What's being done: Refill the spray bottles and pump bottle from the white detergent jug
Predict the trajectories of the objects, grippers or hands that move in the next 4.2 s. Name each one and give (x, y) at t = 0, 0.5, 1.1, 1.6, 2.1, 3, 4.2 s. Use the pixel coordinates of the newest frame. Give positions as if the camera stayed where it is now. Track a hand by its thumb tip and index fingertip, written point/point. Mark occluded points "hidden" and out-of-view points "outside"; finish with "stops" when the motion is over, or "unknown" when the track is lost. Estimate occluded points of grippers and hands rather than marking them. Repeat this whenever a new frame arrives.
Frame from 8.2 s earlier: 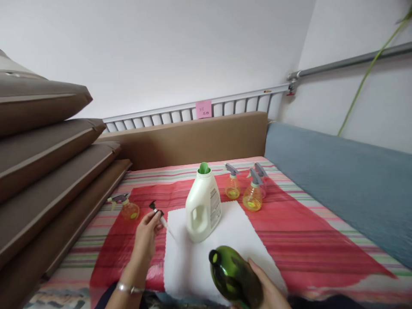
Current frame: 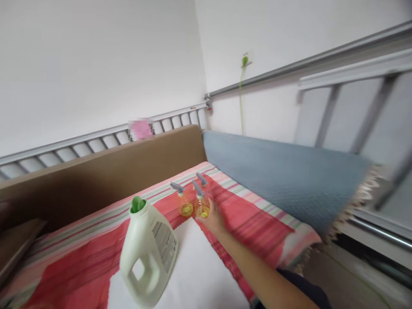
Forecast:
tall ribbed yellow spray bottle: (203, 207) (201, 211) (200, 272) outside outside outside outside
grey spray head with pale green trigger: (198, 190) (199, 192) (198, 234) outside outside hidden hidden
right hand: (199, 216)/(209, 197) (198, 213)/(206, 202) (205, 280)/(209, 242) (182, 295)/outside outside outside outside

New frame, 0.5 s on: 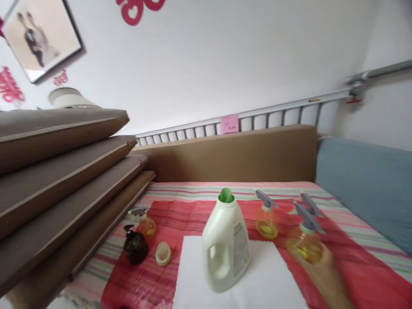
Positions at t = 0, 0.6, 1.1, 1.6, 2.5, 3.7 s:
tall ribbed yellow spray bottle: (305, 245) outside outside outside outside outside
grey spray head with pale green trigger: (308, 220) (319, 281) (227, 285) (174, 288) (166, 297) (156, 305)
right hand: (292, 243)/(308, 237) outside/(316, 298) outside outside outside outside

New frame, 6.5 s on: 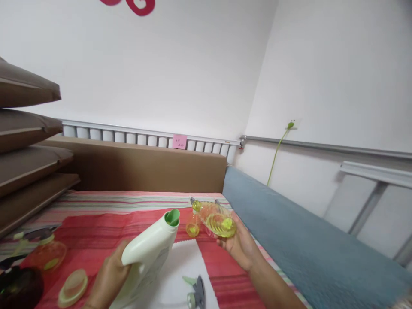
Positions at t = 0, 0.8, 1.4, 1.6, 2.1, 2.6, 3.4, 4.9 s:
white detergent jug: (145, 259) (154, 255) (156, 252) (156, 252) (156, 252) (156, 252) (156, 253) (146, 234)
tall ribbed yellow spray bottle: (216, 220) (212, 211) (210, 210) (210, 210) (210, 209) (209, 207) (196, 198) (250, 256)
left hand: (131, 254)/(136, 248) (139, 251)/(144, 246) (139, 248)/(143, 247) (139, 249)/(143, 248) (139, 249)/(143, 248) (138, 249)/(143, 248) (138, 251)/(143, 248) (129, 237)/(127, 235)
right hand: (229, 213)/(218, 215) (222, 203)/(216, 204) (220, 199)/(215, 199) (219, 199)/(215, 198) (218, 198)/(214, 198) (216, 195)/(214, 194) (195, 196)/(197, 179) (261, 242)/(250, 237)

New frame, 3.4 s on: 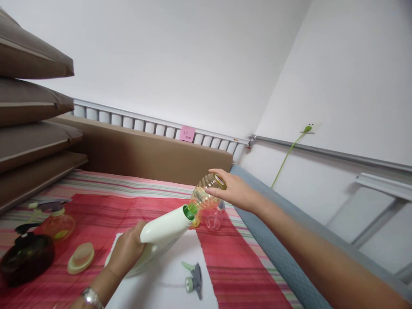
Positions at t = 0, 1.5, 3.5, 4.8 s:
white detergent jug: (160, 239) (152, 219) (165, 218) (165, 218)
tall ribbed yellow spray bottle: (207, 191) (252, 254) outside outside
grey spray head with pale green trigger: (194, 279) (194, 279) (130, 238) (119, 261)
left hand: (143, 234)/(148, 232) (135, 220)/(133, 219) (138, 247)/(140, 252) (118, 275)/(123, 257)
right hand: (207, 189)/(209, 172) (267, 241)/(254, 236) outside/(220, 306) (184, 293)/(164, 296)

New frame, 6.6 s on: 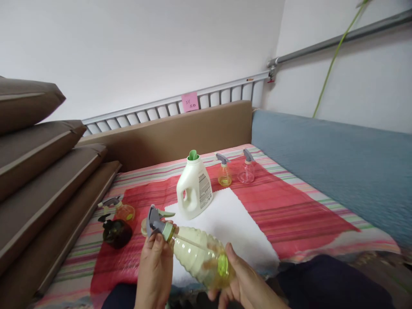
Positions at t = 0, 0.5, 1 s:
tall ribbed yellow spray bottle: (202, 256) (201, 248) (190, 257)
grey spray head with pale green trigger: (158, 223) (152, 226) (141, 226)
left hand: (162, 230)/(163, 227) (157, 232)/(157, 234) (163, 230)/(159, 220)
right hand: (228, 242)/(204, 246) (222, 271)/(219, 228) (219, 260)/(203, 240)

